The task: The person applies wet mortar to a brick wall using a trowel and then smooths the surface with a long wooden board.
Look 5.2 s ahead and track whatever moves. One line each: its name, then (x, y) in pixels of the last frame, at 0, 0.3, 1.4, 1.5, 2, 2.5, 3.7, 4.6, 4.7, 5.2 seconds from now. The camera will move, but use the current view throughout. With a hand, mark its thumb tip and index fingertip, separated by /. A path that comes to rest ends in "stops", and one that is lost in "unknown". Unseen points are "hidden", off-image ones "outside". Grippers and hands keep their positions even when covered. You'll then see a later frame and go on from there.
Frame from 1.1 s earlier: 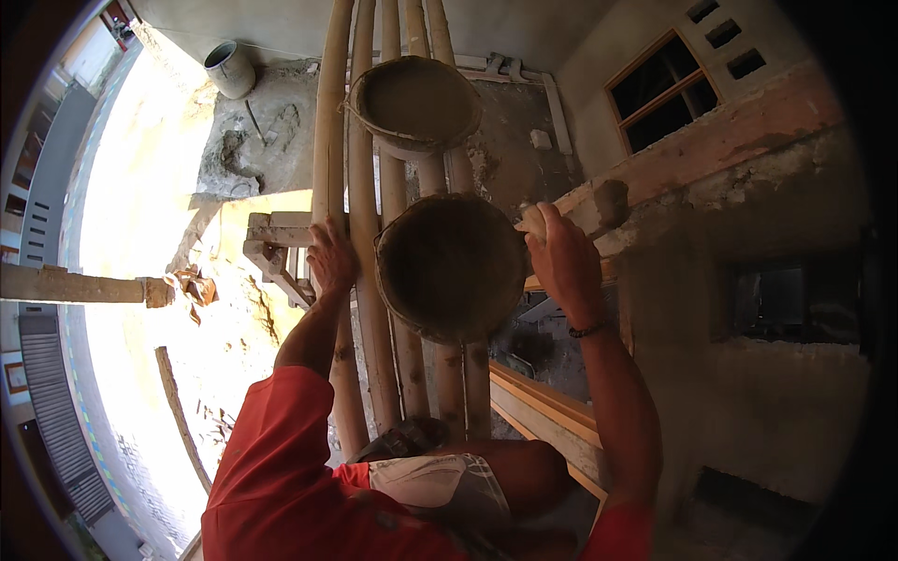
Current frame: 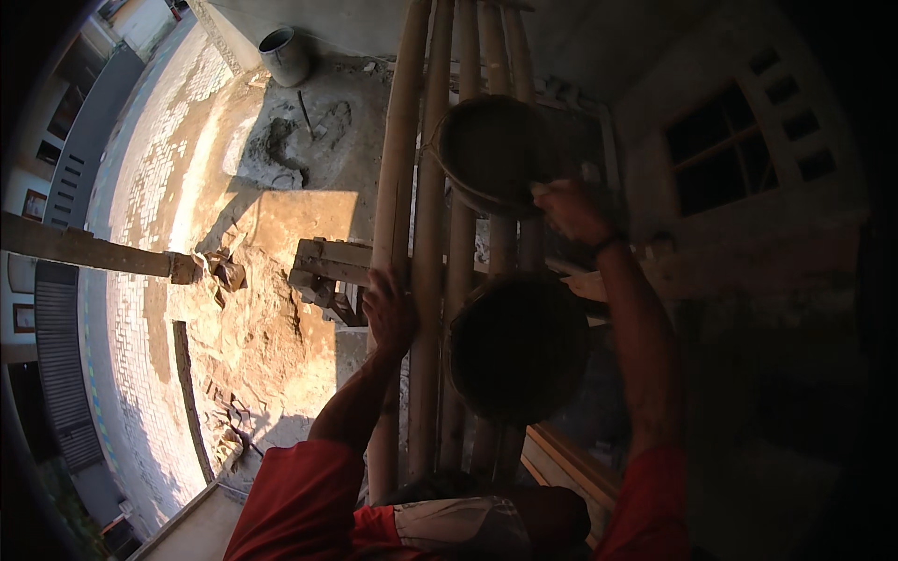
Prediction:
mortar trowel with wooden handle: (535, 188) (523, 180) (561, 377) (546, 374) (539, 372) (529, 356) (555, 336) (520, 367) (517, 367) (545, 343)
right hand: (533, 198)/(539, 206) (523, 192)/(525, 197) (575, 409)/(579, 379) (560, 404)/(563, 377) (558, 390)/(553, 379) (539, 374)/(541, 372) (559, 369)/(560, 369) (529, 392)/(531, 392) (528, 392)/(530, 392) (541, 375)/(543, 378)

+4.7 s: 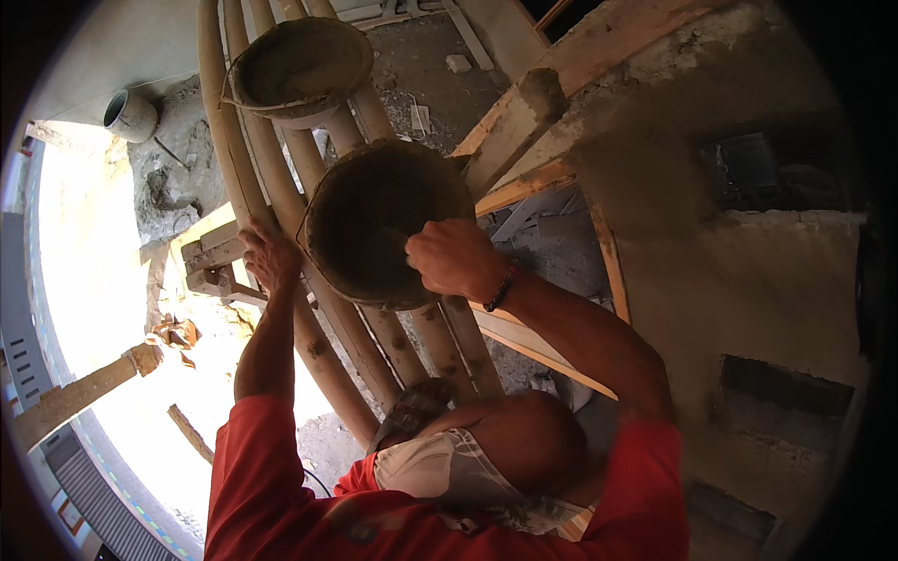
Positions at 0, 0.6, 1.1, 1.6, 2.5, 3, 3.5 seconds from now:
mortar trowel with wooden handle: (398, 241) (417, 205) (413, 199) (419, 222) (427, 231) (465, 252) (465, 252)
left hand: (278, 237)/(249, 220) (277, 239)/(248, 218) (277, 236)/(248, 217) (281, 235)/(251, 217) (279, 234)/(250, 215) (267, 237)/(249, 238) (335, 226)/(343, 239)
right hand: (422, 261)/(426, 260) (429, 238)/(434, 240) (433, 235)/(438, 239) (440, 239)/(444, 244) (435, 257)/(440, 262) (660, 385)/(659, 393) (547, 522)/(545, 521)

